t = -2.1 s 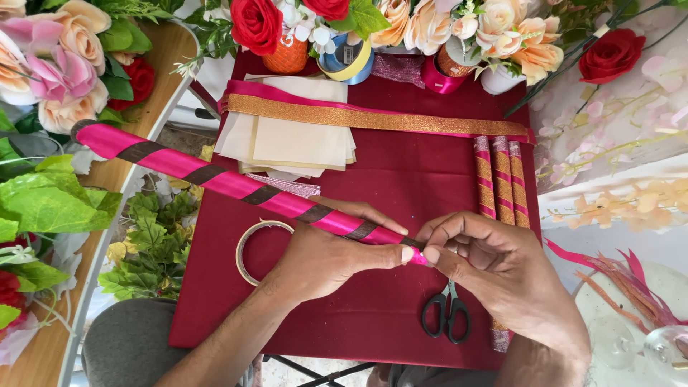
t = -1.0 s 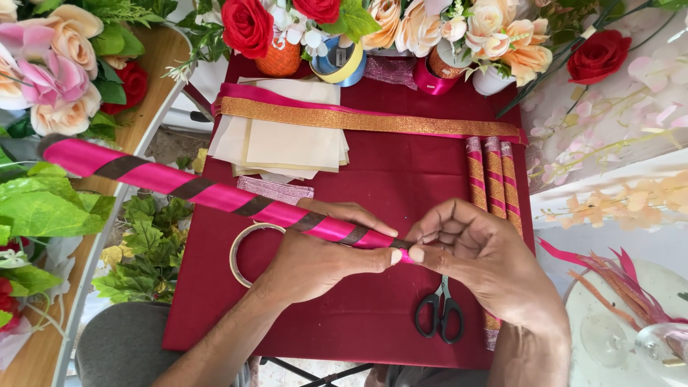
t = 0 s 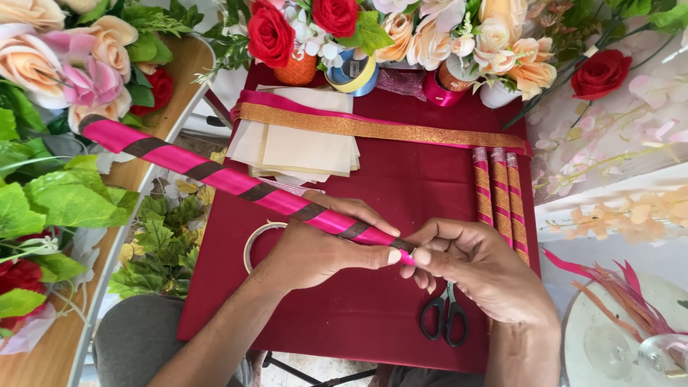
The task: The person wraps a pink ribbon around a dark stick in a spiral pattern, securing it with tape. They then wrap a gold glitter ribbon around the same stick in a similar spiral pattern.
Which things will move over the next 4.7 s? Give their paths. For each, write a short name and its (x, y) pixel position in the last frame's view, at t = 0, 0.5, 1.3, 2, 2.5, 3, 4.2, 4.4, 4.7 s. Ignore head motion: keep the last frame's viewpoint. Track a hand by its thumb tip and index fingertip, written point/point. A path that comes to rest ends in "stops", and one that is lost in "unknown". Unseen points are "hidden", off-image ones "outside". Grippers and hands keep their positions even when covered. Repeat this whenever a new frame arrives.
dark stick wrapped in pink ribbon: (269, 197) (259, 181) (191, 200) (196, 201) (223, 213) (283, 272) (329, 296) (331, 293) (336, 289)
gold glitter ribbon: (382, 130) (382, 130) (382, 130) (385, 131) (381, 131) (545, 240) (413, 316) (422, 313) (421, 312)
left hand: (397, 256)/(396, 236) (350, 257)/(370, 216) (109, 87)/(168, 125) (160, 90)/(198, 135) (194, 93)/(244, 142) (312, 148)/(327, 207) (396, 224)/(389, 271) (387, 218)/(378, 267) (399, 222)/(387, 267)
right hand: (414, 256)/(403, 253) (400, 257)/(392, 252) (329, 169)/(340, 167) (274, 123)/(280, 117) (313, 87)/(300, 84) outside (421, 229)/(425, 233) (434, 225)/(440, 227) (434, 222)/(439, 223)

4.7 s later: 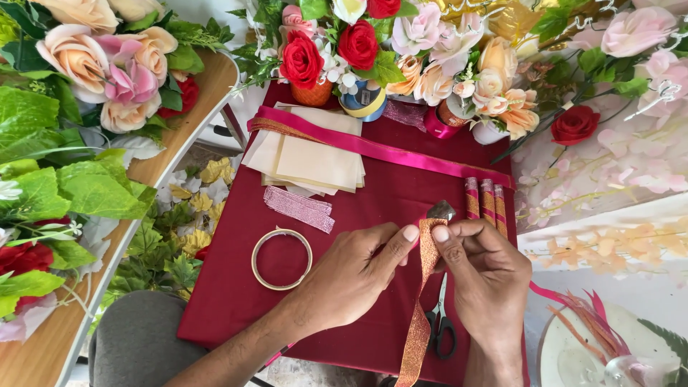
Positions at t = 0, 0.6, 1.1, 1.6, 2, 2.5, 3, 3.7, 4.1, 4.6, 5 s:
dark stick wrapped in pink ribbon: (353, 288) (354, 288) (357, 295) (351, 292) (350, 292) (350, 291) (349, 290) (346, 287) (366, 274) (377, 301) (359, 303)
gold glitter ribbon: (418, 322) (417, 323) (417, 322) (409, 326) (406, 326) (411, 327) (410, 328) (411, 346) (449, 334) (459, 369) (428, 367)
left hand: (415, 230)/(397, 272) (415, 231)/(400, 272) (418, 232)/(398, 279) (426, 236)/(401, 285) (425, 235)/(391, 282) (430, 243)/(396, 284) (430, 242)/(395, 284) (424, 249)/(400, 288) (411, 233)/(390, 273) (424, 258)/(375, 296) (417, 271)/(389, 306)
right hand: (440, 235)/(443, 236) (442, 231)/(443, 237) (445, 234)/(442, 218) (444, 239)/(442, 223) (443, 239)/(443, 225) (444, 238)/(442, 228) (446, 239)/(444, 228) (498, 299)/(491, 285) outside outside outside

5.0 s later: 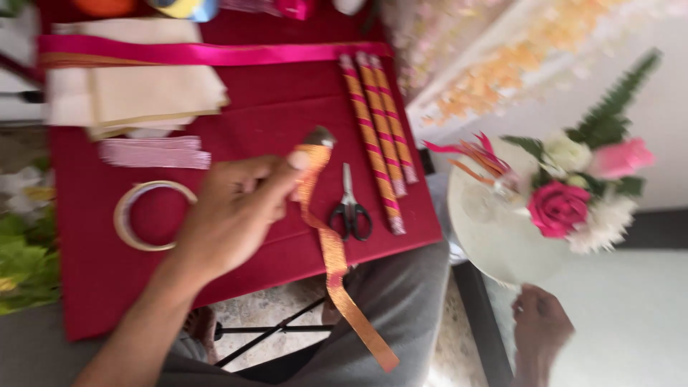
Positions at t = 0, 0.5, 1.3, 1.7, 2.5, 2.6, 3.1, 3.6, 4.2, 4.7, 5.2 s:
dark stick wrapped in pink ribbon: (247, 220) (236, 232) (221, 233) (225, 233) (230, 234) (232, 233) (232, 234) (226, 223) (236, 220) (238, 222) (263, 204)
gold glitter ribbon: (332, 253) (311, 264) (293, 259) (296, 259) (303, 262) (306, 261) (305, 253) (301, 225) (305, 222) (310, 225) (327, 210)
left hand: (296, 166)/(286, 213) (325, 168)/(305, 216) (325, 161)/(271, 212) (327, 161)/(269, 210) (326, 165)/(273, 215) (324, 164)/(278, 215) (303, 143)/(270, 202) (258, 103)/(265, 167) (257, 99)/(264, 173) (261, 103)/(267, 175) (285, 116)/(291, 187)
right hand: (528, 292)/(523, 287) (410, 192)/(408, 185) (339, 165)/(337, 154) (336, 171)/(336, 157) (345, 150)/(340, 158) (343, 150)/(341, 158) (330, 141)/(315, 131) (282, 133)/(287, 144) (285, 137)/(301, 153) (288, 144)/(295, 139) (309, 129)/(320, 148)

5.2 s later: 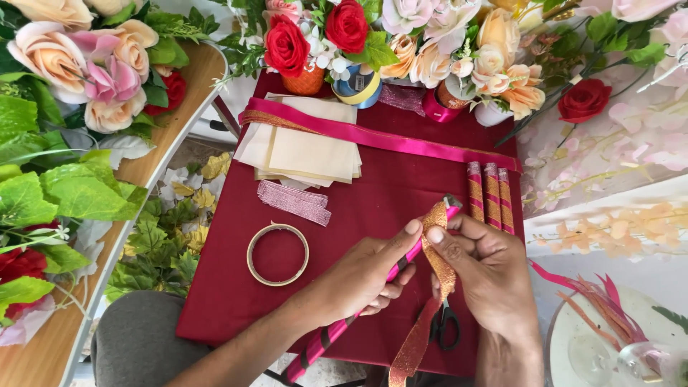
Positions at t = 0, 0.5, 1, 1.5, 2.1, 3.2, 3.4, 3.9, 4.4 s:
dark stick wrapped in pink ribbon: (373, 290) (368, 289) (358, 282) (359, 283) (361, 279) (368, 273) stops
gold glitter ribbon: (428, 314) (414, 314) (423, 296) (429, 292) stops
left hand: (419, 220)/(401, 281) (412, 215)/(388, 276) (389, 192)/(374, 252) (393, 194)/(378, 255) (397, 204)/(374, 263) (399, 198)/(377, 257) (394, 195)/(376, 255) (398, 200)/(374, 258) (399, 208)/(371, 263)
right hand: (431, 231)/(436, 251) (422, 227)/(415, 231) (412, 226)/(412, 248) (412, 226)/(416, 250) (407, 235)/(398, 234) (413, 233)/(406, 244) (412, 230)/(411, 250) (410, 230)/(413, 251) (407, 237)/(396, 233)

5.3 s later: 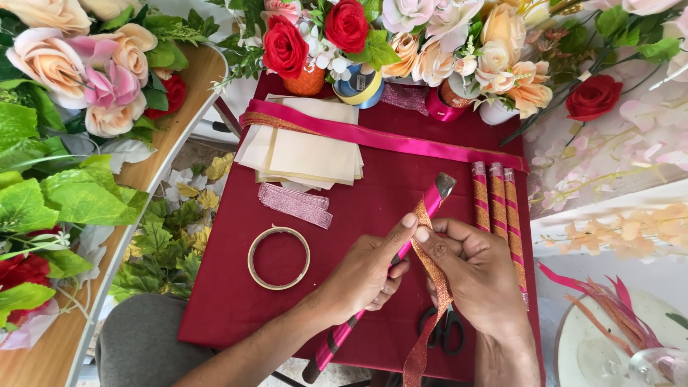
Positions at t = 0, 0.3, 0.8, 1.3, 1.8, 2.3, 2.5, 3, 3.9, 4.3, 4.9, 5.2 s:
dark stick wrapped in pink ribbon: (378, 277) (375, 275) (370, 275) (370, 278) (382, 276) (382, 271) (376, 265) (373, 270) (390, 263) (387, 259) stops
gold glitter ribbon: (442, 292) (436, 288) (437, 284) (436, 285) (445, 284) (439, 280) (434, 277) (432, 276) (436, 272) (433, 271) (428, 272) (424, 275)
left hand: (412, 215)/(387, 271) (402, 204)/(380, 264) (394, 196)/(375, 259) (397, 207)/(373, 265) (408, 209)/(393, 278) (406, 210)/(387, 269) (395, 200)/(379, 260) (397, 202)/(377, 264) (411, 213)/(394, 273) (403, 207)/(383, 265) (401, 209)/(377, 270) (401, 214)/(374, 273)
right hand: (419, 235)/(406, 234) (415, 234)/(408, 242) (413, 233)/(414, 252) (409, 239)/(413, 251) (418, 236)/(406, 242) (417, 230)/(404, 229) (413, 234)/(409, 247) (410, 234)/(410, 252) (420, 233)/(408, 229) (415, 235)/(406, 230) (414, 242)/(415, 255) (412, 247)/(402, 234)

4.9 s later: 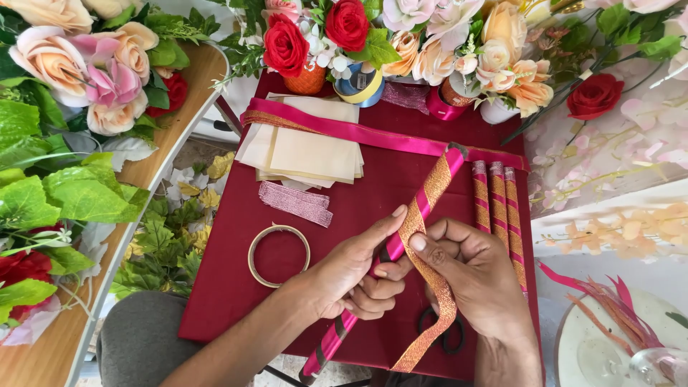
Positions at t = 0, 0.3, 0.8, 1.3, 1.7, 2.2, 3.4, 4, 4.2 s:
dark stick wrapped in pink ribbon: (385, 260) (384, 262) (397, 253) (388, 248) (385, 247) (388, 256) (384, 240) (389, 246) (389, 248)
gold glitter ribbon: (428, 271) (424, 274) (431, 267) (425, 267) (422, 263) (418, 263) (416, 257) stops
left hand: (401, 208)/(377, 269) (401, 213)/(374, 272) (413, 211)/(391, 276) (403, 204)/(379, 263) (400, 198)/(377, 258) (402, 210)/(373, 270) (393, 193)/(373, 254) (399, 207)/(372, 265) (399, 210)/(372, 267)
right hand: (415, 240)/(415, 254) (412, 246)/(402, 233) (420, 236)/(407, 230) (414, 236)/(405, 240) (413, 234)/(412, 251) (410, 245)/(402, 244) (409, 233)/(404, 247) (408, 242)/(409, 246) (405, 243)/(394, 241)

